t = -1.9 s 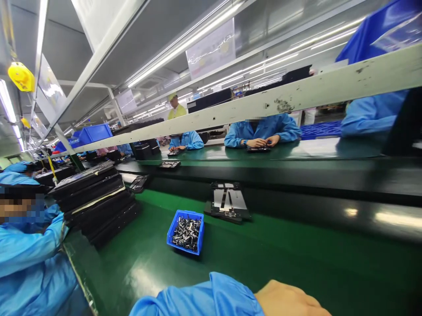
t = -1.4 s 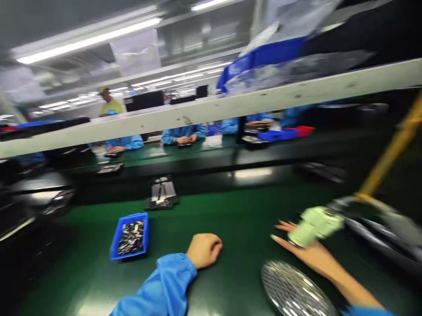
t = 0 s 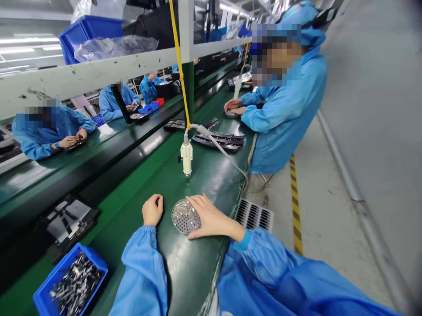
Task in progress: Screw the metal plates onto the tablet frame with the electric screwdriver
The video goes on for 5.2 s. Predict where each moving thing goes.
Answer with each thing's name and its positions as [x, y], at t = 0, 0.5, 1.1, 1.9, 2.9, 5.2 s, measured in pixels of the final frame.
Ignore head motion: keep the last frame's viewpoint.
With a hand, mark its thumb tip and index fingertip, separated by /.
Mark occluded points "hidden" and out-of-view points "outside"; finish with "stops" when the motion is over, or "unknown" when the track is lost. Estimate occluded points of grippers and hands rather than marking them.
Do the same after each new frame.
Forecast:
right hand: [191, 244]/[185, 201] [184, 218]/[182, 221] [186, 226]/[182, 226] [193, 227]/[190, 230] [196, 223]/[193, 226] unknown

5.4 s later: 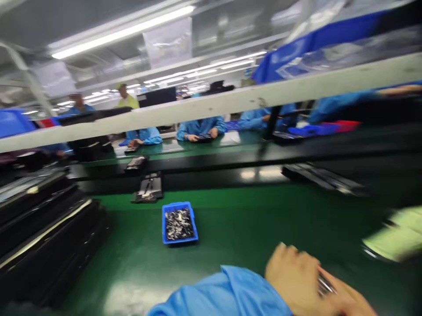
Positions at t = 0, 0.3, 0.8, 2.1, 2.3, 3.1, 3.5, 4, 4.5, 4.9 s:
round perforated metal screw tray: [324, 284] [317, 303] [316, 296] [306, 292] [305, 294] [308, 291] [300, 289] [301, 289] [301, 290] [305, 294]
left hand: [344, 292]/[319, 269] [292, 261]/[297, 255] [298, 264]/[300, 253] [287, 310]/[298, 302] outside/[305, 311] [275, 270]/[277, 264] [276, 274]/[279, 268] [276, 274]/[279, 269] [276, 274]/[280, 270] [276, 276]/[281, 272]
right hand: [292, 288]/[294, 253] outside/[308, 261] outside/[313, 263] outside/[373, 313] outside/[374, 315] outside/[301, 264] outside/[286, 264] outside/[290, 268] [285, 305]/[295, 267] [294, 309]/[303, 273]

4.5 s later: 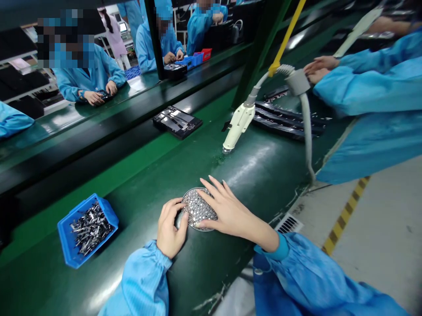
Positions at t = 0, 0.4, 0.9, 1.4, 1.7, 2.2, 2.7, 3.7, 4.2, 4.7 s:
round perforated metal screw tray: [200, 209] [202, 210] [202, 210] [203, 210] [203, 211] [202, 210] [204, 209] [201, 213] [229, 186] [232, 186]
black tablet frame with silver panels: [177, 121] [177, 121] [177, 121] [177, 121] [177, 121] [177, 121] [177, 121] [177, 121] [153, 137] [148, 139]
left hand: [185, 212]/[186, 206] [185, 213]/[187, 207] [187, 214]/[188, 208] [187, 215]/[189, 208] [187, 215]/[189, 208] [187, 214]/[189, 208] [203, 224]/[199, 205] [173, 202]/[171, 196] [142, 149]/[137, 153] [130, 136]/[124, 140]
right hand: [196, 225]/[196, 192] [200, 223]/[200, 192] [200, 207]/[198, 192] [203, 189]/[201, 193] [202, 189]/[201, 193] [204, 191]/[195, 191] [206, 191]/[198, 186] [207, 237]/[186, 204] [222, 195]/[230, 172] [237, 204]/[223, 171]

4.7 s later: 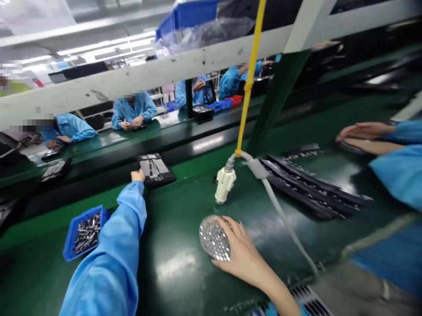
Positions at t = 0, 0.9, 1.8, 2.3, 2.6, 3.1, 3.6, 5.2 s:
round perforated metal screw tray: [217, 238] [230, 229] stops
cream electric screwdriver: [225, 183] [226, 180] [224, 187] [222, 187] [223, 187] [219, 190] [160, 252] [181, 240]
black tablet frame with silver panels: [156, 169] [163, 236] [170, 235] [169, 237] [169, 239] [172, 234] [170, 229] [170, 229]
left hand: [145, 162]/[141, 164] [148, 242]/[141, 231] [152, 254]/[144, 236] [148, 258]/[142, 239] [148, 258]/[142, 239] [159, 251]/[154, 233] [104, 226]/[95, 235] unknown
right hand: [219, 259]/[214, 218] [211, 188]/[220, 179] [216, 183]/[218, 187] [215, 182]/[217, 186] [215, 183]/[218, 187] [214, 187]/[217, 188] [164, 249]/[164, 243] [164, 251]/[166, 247]

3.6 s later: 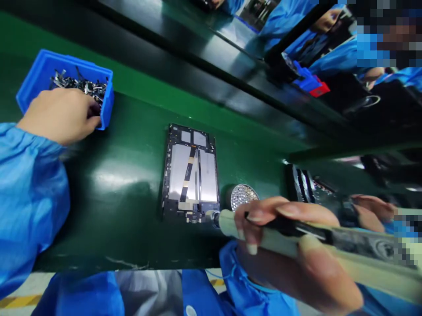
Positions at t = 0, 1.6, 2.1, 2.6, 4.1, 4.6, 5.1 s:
cream electric screwdriver: [316, 248] [244, 218] [252, 206] [345, 216] hidden hidden [306, 186]
small metal plate: hidden hidden hidden [205, 182] [173, 125] [171, 127] [174, 129]
right hand: [299, 235]/[268, 211] [238, 213]/[229, 203] [277, 225]/[268, 228] outside/[376, 207] unknown

